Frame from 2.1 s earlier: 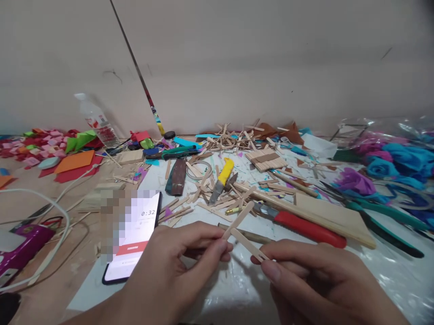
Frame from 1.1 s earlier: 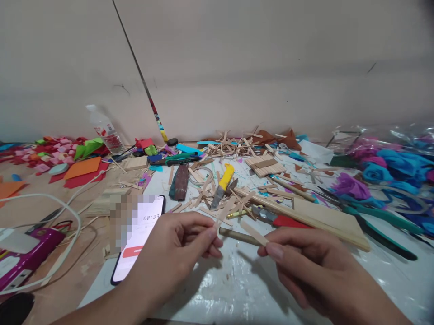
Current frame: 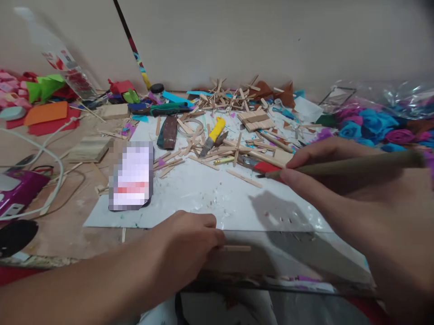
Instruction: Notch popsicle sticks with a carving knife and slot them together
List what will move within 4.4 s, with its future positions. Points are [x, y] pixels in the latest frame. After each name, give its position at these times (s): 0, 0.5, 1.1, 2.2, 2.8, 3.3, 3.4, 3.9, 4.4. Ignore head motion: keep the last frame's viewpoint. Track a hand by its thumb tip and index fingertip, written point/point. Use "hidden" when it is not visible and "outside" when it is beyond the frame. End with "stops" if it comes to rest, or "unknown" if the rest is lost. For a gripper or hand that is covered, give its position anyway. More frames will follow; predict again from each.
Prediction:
wooden popsicle stick: [231, 247] [219, 245] [224, 246] stops
olive-handled carving knife: [342, 168] [268, 244] [268, 243] [274, 244] [266, 243] [268, 244] [268, 244] [272, 255] [271, 246]
left hand: [223, 248]/[225, 261] [227, 285]/[229, 267] [215, 279]/[229, 259] [220, 282]/[229, 259] [217, 277]/[228, 254] [218, 276]/[229, 255] [219, 278]/[231, 257] [223, 280]/[230, 257] [220, 282]/[229, 261]
right hand: [295, 173]/[302, 175] [245, 235]/[251, 246] [245, 242]/[255, 251] [249, 246]/[255, 256] [246, 246]/[251, 255] [245, 245]/[250, 254] [245, 245]/[251, 255] [246, 247]/[251, 261] [250, 244]/[250, 244]

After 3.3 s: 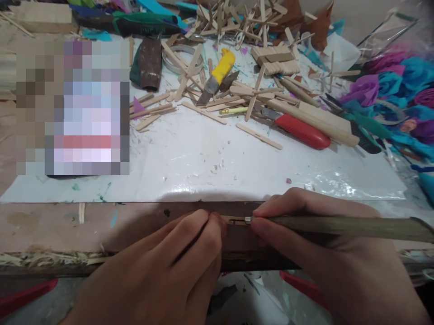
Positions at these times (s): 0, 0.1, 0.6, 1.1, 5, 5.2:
olive-handled carving knife: [332, 226] [333, 226] [333, 238] [344, 231] [297, 284] [306, 279]
left hand: [224, 259]/[237, 231] [226, 261]/[240, 234] [230, 263]/[238, 233] [227, 264]/[236, 237] [223, 260]/[239, 247] [226, 260]/[240, 244]
right hand: [261, 220]/[268, 230] [261, 220]/[269, 231] [263, 222]/[270, 239] [271, 219]/[272, 218] [267, 253]/[263, 260] [275, 252]/[273, 258]

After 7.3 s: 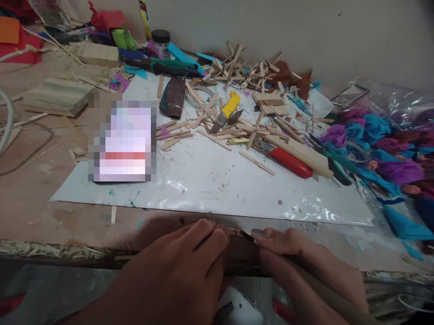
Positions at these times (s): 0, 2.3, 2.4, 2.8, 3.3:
olive-handled carving knife: [305, 275] hidden [288, 270] [288, 267] [290, 263]
left hand: [237, 261]/[241, 249] [226, 238]/[238, 257] [224, 237]/[235, 259] [226, 241]/[237, 258] [227, 242]/[242, 257]

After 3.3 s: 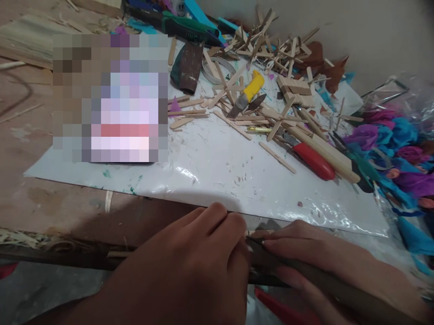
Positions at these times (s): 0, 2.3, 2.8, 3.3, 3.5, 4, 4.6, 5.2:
olive-handled carving knife: [322, 280] [327, 300] [333, 263] [310, 263] [308, 265] [307, 266] [334, 255] [362, 272]
left hand: [245, 246]/[257, 263] [245, 247]/[250, 258] [245, 254]/[250, 252] [242, 256]/[252, 248] [244, 256]/[253, 248] [249, 256]/[250, 252] [250, 256]/[248, 252] [250, 252]/[253, 248]
right hand: [289, 271]/[273, 260] [306, 278]/[291, 266] [340, 278]/[333, 256] [316, 280]/[302, 251] [320, 286]/[305, 259] [320, 281]/[301, 253] [340, 260]/[332, 248] [317, 258]/[315, 243]

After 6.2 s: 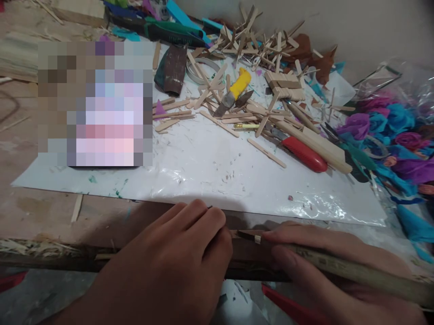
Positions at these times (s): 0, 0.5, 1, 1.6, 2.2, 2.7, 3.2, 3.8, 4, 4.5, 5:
olive-handled carving knife: [332, 265] [318, 237] [311, 229] [310, 229] [318, 236] [317, 236] [316, 234] [333, 247] [340, 253] [314, 235] [301, 222]
left hand: [232, 243]/[238, 249] [228, 245]/[238, 248] [217, 247]/[232, 255] [215, 248]/[233, 253] [216, 254]/[230, 268] [214, 252]/[234, 255] [217, 248]/[233, 258] [221, 244]/[237, 243] [222, 247]/[237, 240] [214, 250]/[233, 252] [216, 245]/[237, 247]
right hand: [287, 248]/[286, 239] [276, 228]/[273, 236] [273, 225]/[273, 235] [270, 224]/[272, 237] [275, 224]/[273, 234] stops

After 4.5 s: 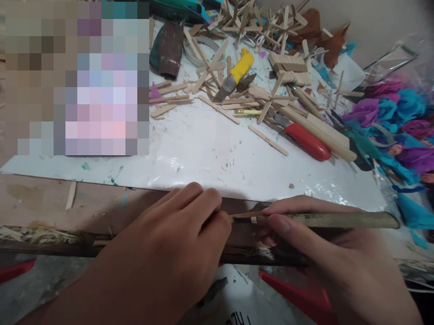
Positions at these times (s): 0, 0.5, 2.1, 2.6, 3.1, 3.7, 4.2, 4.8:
wooden popsicle stick: [235, 217] [233, 219] [230, 221] [225, 218] stops
olive-handled carving knife: [316, 220] [303, 208] [305, 230] [299, 232] [297, 231] [294, 228] [297, 232] [295, 234]
left hand: [214, 236]/[233, 239] [216, 232]/[237, 234] [224, 261]/[238, 236] [228, 253]/[234, 230] [229, 250]/[235, 228] [232, 255]/[237, 230] [231, 252]/[236, 229] [223, 260]/[234, 235]
right hand: [276, 214]/[276, 218] [273, 221]/[273, 215] [320, 233]/[307, 220] [305, 236]/[284, 225] [305, 235]/[282, 226] [303, 236]/[287, 225] [303, 237]/[287, 225] [307, 235]/[291, 229]

